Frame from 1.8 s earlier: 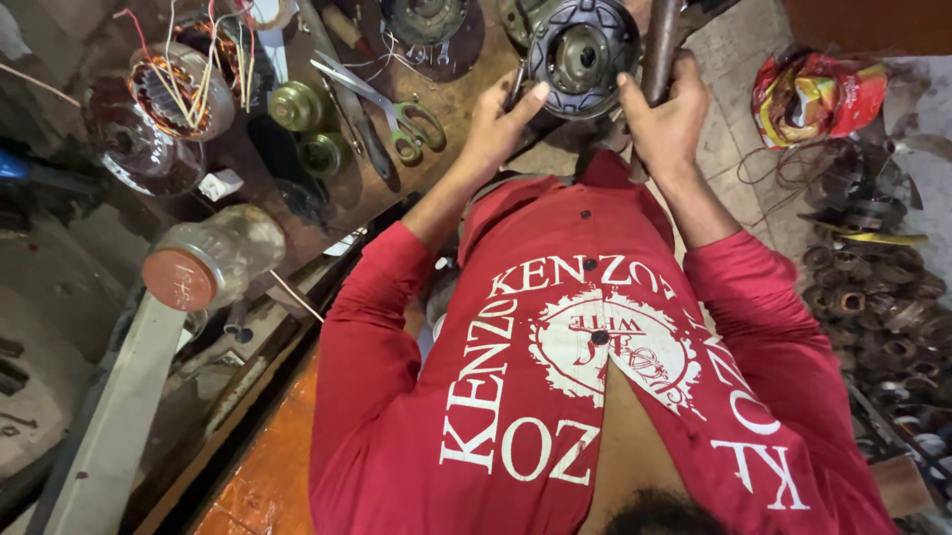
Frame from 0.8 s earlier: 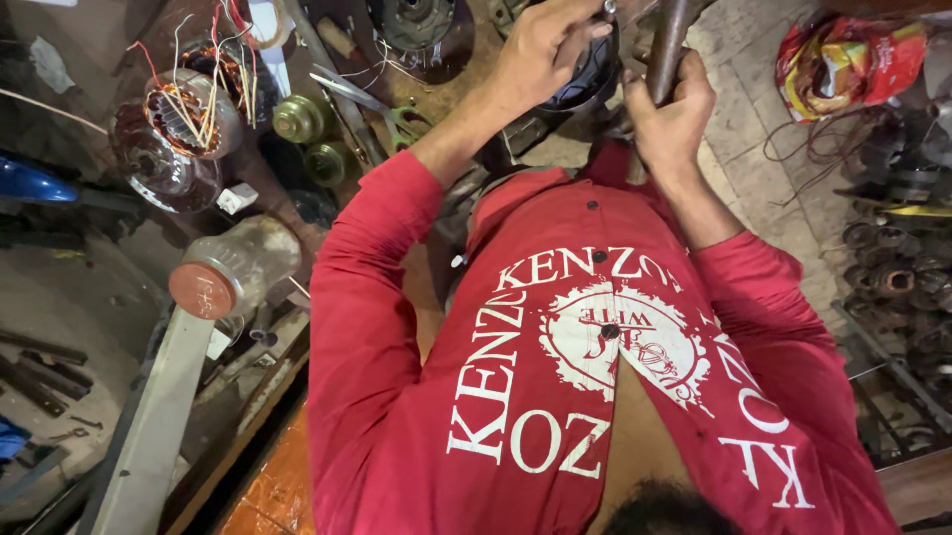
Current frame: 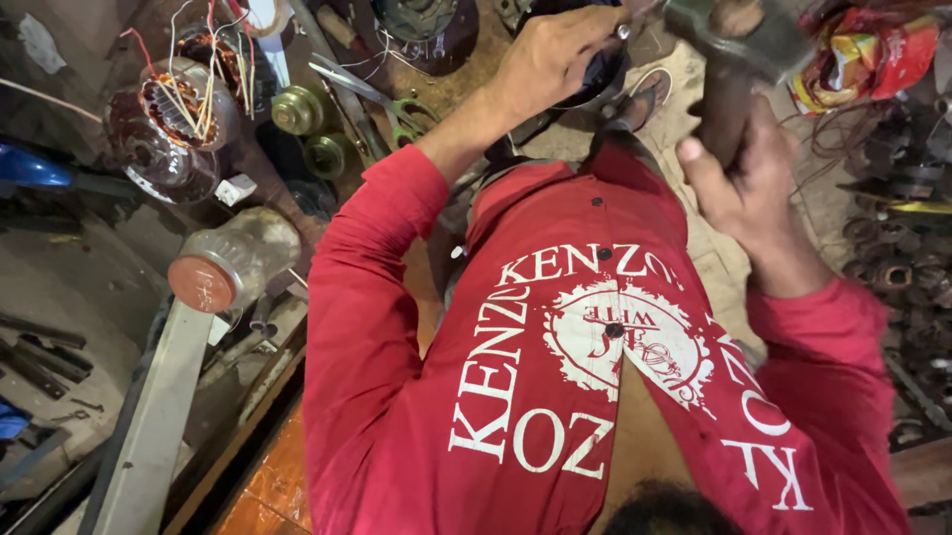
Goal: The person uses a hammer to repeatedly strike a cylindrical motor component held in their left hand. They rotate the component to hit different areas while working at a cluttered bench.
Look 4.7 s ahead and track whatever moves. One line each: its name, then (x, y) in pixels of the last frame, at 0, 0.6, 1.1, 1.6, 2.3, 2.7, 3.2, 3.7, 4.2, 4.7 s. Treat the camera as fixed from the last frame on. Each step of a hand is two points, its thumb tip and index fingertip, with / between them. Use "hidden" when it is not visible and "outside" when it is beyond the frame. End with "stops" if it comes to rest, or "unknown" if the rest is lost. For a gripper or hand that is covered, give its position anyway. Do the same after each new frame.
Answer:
wooden-handled hammer: (729, 92) (659, 110) (707, 89) (706, 78) (701, 91) (719, 94) (827, 242) (707, 104) (650, 2) outside
round motor end cover with patterned rim: (595, 71) (595, 71) (595, 71) (595, 71) (595, 71) (595, 71) (595, 71) (595, 71) (595, 71) (566, 34)
thin steel punch rod: (622, 31) (609, 44) (623, 40) outside (605, 18) (612, 36) (610, 41) (614, 35) outside (501, 50)
left hand: (599, 43)/(625, 12) (594, 52)/(616, 16) (593, 46)/(616, 15) (578, 16)/outside (592, 35)/(604, 7) (586, 46)/(612, 12) (593, 56)/(613, 21) (602, 49)/(613, 14) outside (559, 43)/(532, 32)
right hand: (684, 137)/(701, 120) (706, 196)/(714, 177) (668, 128)/(685, 139) (670, 98)/(679, 112) (669, 111)/(683, 124) (683, 129)/(691, 131) (682, 170)/(708, 173) (682, 133)/(697, 131) (632, 26)/(661, 9) (629, 13)/outside

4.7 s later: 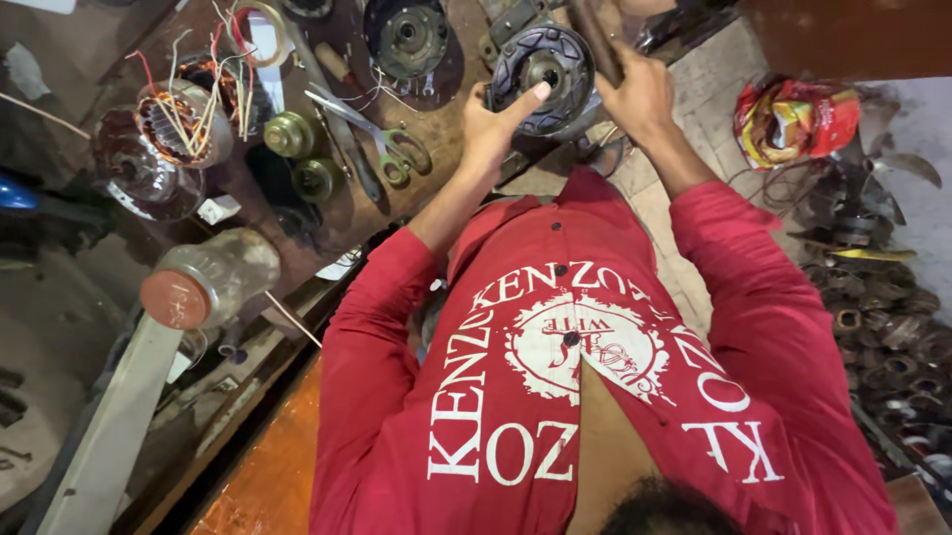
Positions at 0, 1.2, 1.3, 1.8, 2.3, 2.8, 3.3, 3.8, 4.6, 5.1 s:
wooden-handled hammer: (598, 45) (584, 61) (540, 93) (537, 137) (525, 123) (522, 108) (522, 108) (522, 108) (522, 108) (553, 101)
round motor end cover with patterned rim: (543, 79) (413, 169) (400, 165) (381, 128) (392, 145) (396, 177) (380, 169) (384, 159) (393, 65) (393, 50)
left hand: (537, 93)/(515, 86) (433, 168)/(425, 159) (420, 168)/(413, 160) (395, 112)/(400, 131) (417, 149)/(411, 155) (414, 184)/(409, 183) (423, 170)/(417, 168) (422, 152)/(410, 143) (417, 62)/(423, 89) (468, 97)/(469, 107)
right hand: (596, 74)/(611, 42) (591, 92)/(602, 51) (558, 129)/(567, 90) (547, 159)/(559, 125) (519, 122)/(517, 98) (396, 52)/(383, 23) unknown

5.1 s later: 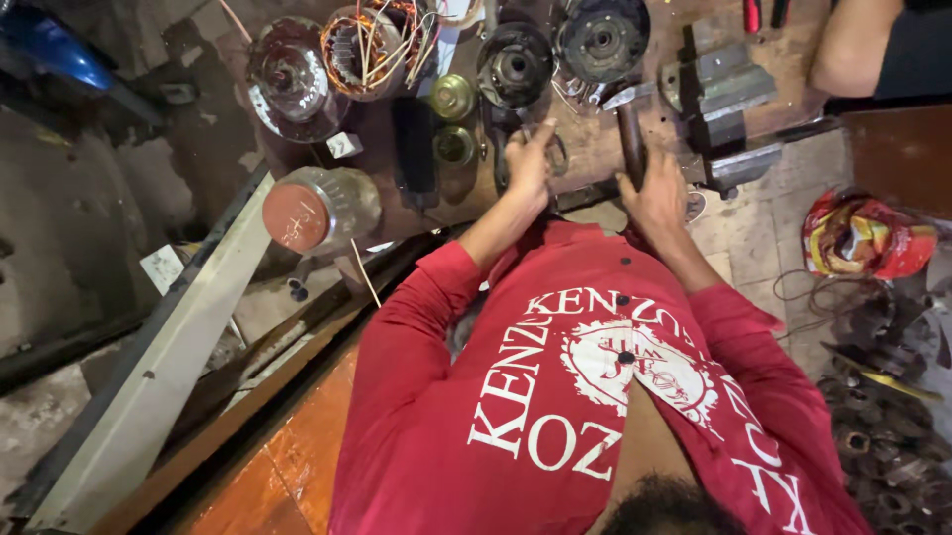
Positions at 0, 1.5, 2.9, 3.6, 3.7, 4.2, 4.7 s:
wooden-handled hammer: (632, 146) (749, 136) stops
dark blue round motor end cover: (601, 36) (567, 111) (717, 111) (750, 120) (740, 112) (743, 106) (707, 113)
left hand: (552, 121)/(548, 130) (544, 150)/(545, 167) (629, 151)/(623, 168) (602, 173)/(598, 166) (603, 174)/(600, 166) (603, 165)/(593, 160) (563, 144)/(556, 139)
right hand: (619, 177)/(651, 142) (585, 131)/(594, 126) (742, 122)/(758, 108) (769, 121)/(778, 108) (768, 122)/(777, 111) (757, 118)/(764, 108) (703, 108)/(718, 84)

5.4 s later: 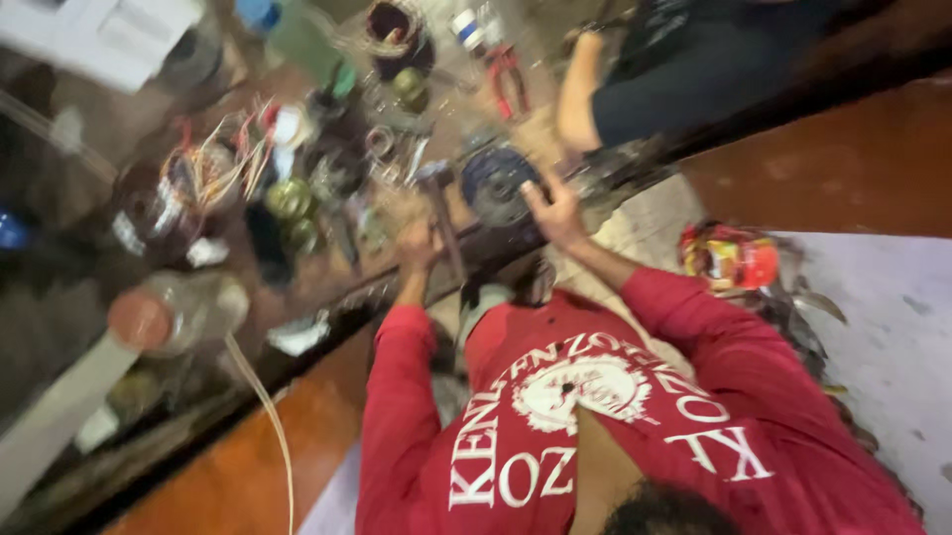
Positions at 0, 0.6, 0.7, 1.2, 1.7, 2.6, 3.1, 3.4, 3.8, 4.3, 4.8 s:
wooden-handled hammer: (446, 226) (446, 226) (446, 226) (446, 226) (457, 223) (461, 228) (528, 216) (596, 198) (592, 214) (555, 175) (563, 172)
dark blue round motor end cover: (500, 184) (480, 191) (482, 194) (502, 177) (502, 177) (502, 177) (502, 177) (490, 184) (470, 190) (488, 182) (496, 184)
thin steel punch rod: hidden hidden hidden hidden hidden hidden (450, 202) (459, 215) (438, 233) (454, 219) (467, 220)
left hand: (441, 223)/(437, 218) (434, 228)/(428, 214) (436, 227)/(431, 216) (443, 219)/(439, 215) (467, 208)/(442, 200) (465, 199)/(448, 188) (479, 201)/(468, 188) (477, 217)/(476, 214) (460, 229)/(458, 234) (477, 213)/(478, 214) (484, 221)/(486, 218)
right hand: (530, 184)/(537, 162) (523, 199)/(537, 169) (525, 197)/(536, 170) (564, 189)/(580, 168) (607, 180)/(618, 160) (496, 246)/(503, 215) (516, 235)/(524, 224) (567, 215)/(578, 213) (564, 225)/(573, 225) (530, 194)/(544, 194) (536, 194)/(545, 195)

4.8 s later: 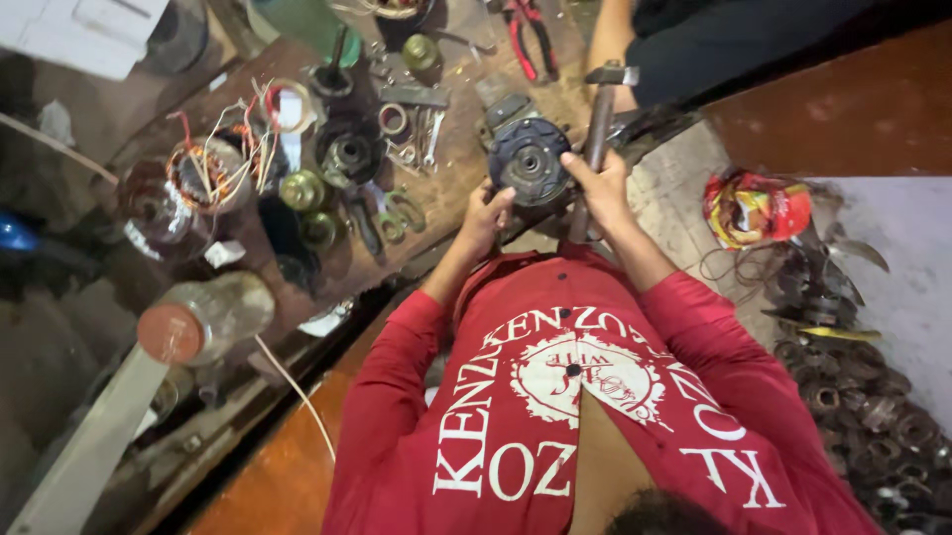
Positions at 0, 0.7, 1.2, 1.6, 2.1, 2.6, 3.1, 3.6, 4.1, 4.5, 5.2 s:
dark blue round motor end cover: (530, 162) (539, 162) (538, 168) (522, 166) (523, 165) (524, 165) (535, 168) (531, 165) (534, 165) (535, 166) (550, 178)
thin steel punch rod: (489, 193) (466, 203) (373, 157) (443, 154) (474, 162) (479, 121) (540, 139) (555, 154) (548, 141) (556, 149) (571, 156)
left hand: (509, 193)/(509, 188) (492, 187)/(483, 182) (294, 99)/(331, 96) (423, 134)/(426, 120) (449, 150)/(451, 134) (489, 117)/(493, 107) (543, 147)/(550, 137) (541, 157)/(557, 140) (534, 153)/(553, 134) (540, 156)/(559, 140) (569, 162)/(575, 142)

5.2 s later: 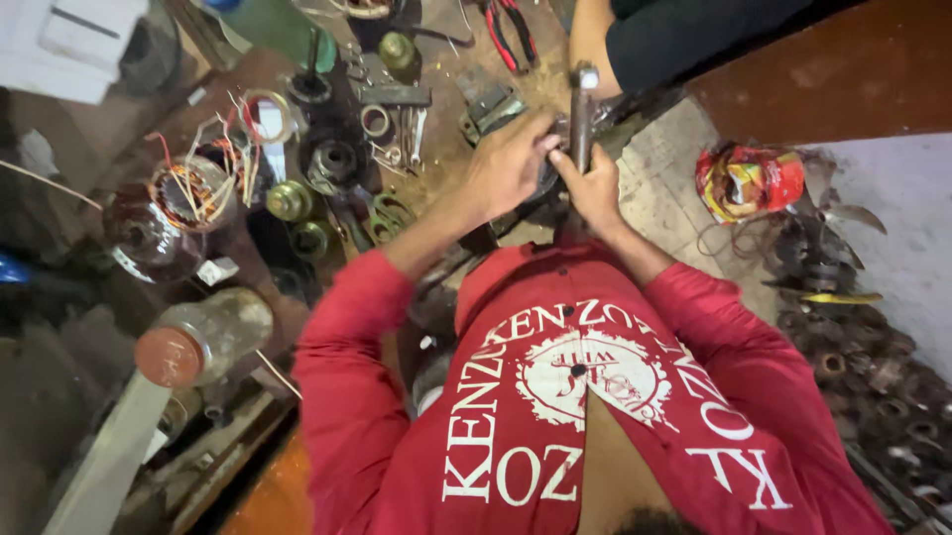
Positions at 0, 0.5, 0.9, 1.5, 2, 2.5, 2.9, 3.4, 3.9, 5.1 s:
wooden-handled hammer: (582, 134) (571, 135) (585, 139) (580, 140) (576, 143) (571, 121) (573, 133) (573, 138) (568, 140) (569, 149)
dark blue round motor end cover: (533, 166) (512, 167) (524, 158) (518, 170) (511, 174) (507, 152) (515, 152) (510, 153) (503, 158) (504, 162)
thin steel punch rod: (552, 143) (702, 365) (734, 341) (488, 229) (405, 192) (485, 130) (490, 125) (484, 131) (469, 131) (426, 88)
left hand: (551, 149)/(555, 129) (617, 339)/(634, 323) (652, 255)/(656, 237) (496, 119)/(508, 121) (397, 179)/(399, 173) (501, 141)/(500, 129) (501, 133)/(501, 121) (494, 130)/(495, 121) (445, 120)/(445, 112) (408, 83)/(418, 81)
right hand: (558, 155)/(566, 161) (555, 151)/(567, 151) (545, 147)/(561, 141) (556, 155)/(568, 160) (547, 163)/(561, 166) (546, 146)/(558, 150) (546, 149)/(558, 158) stops

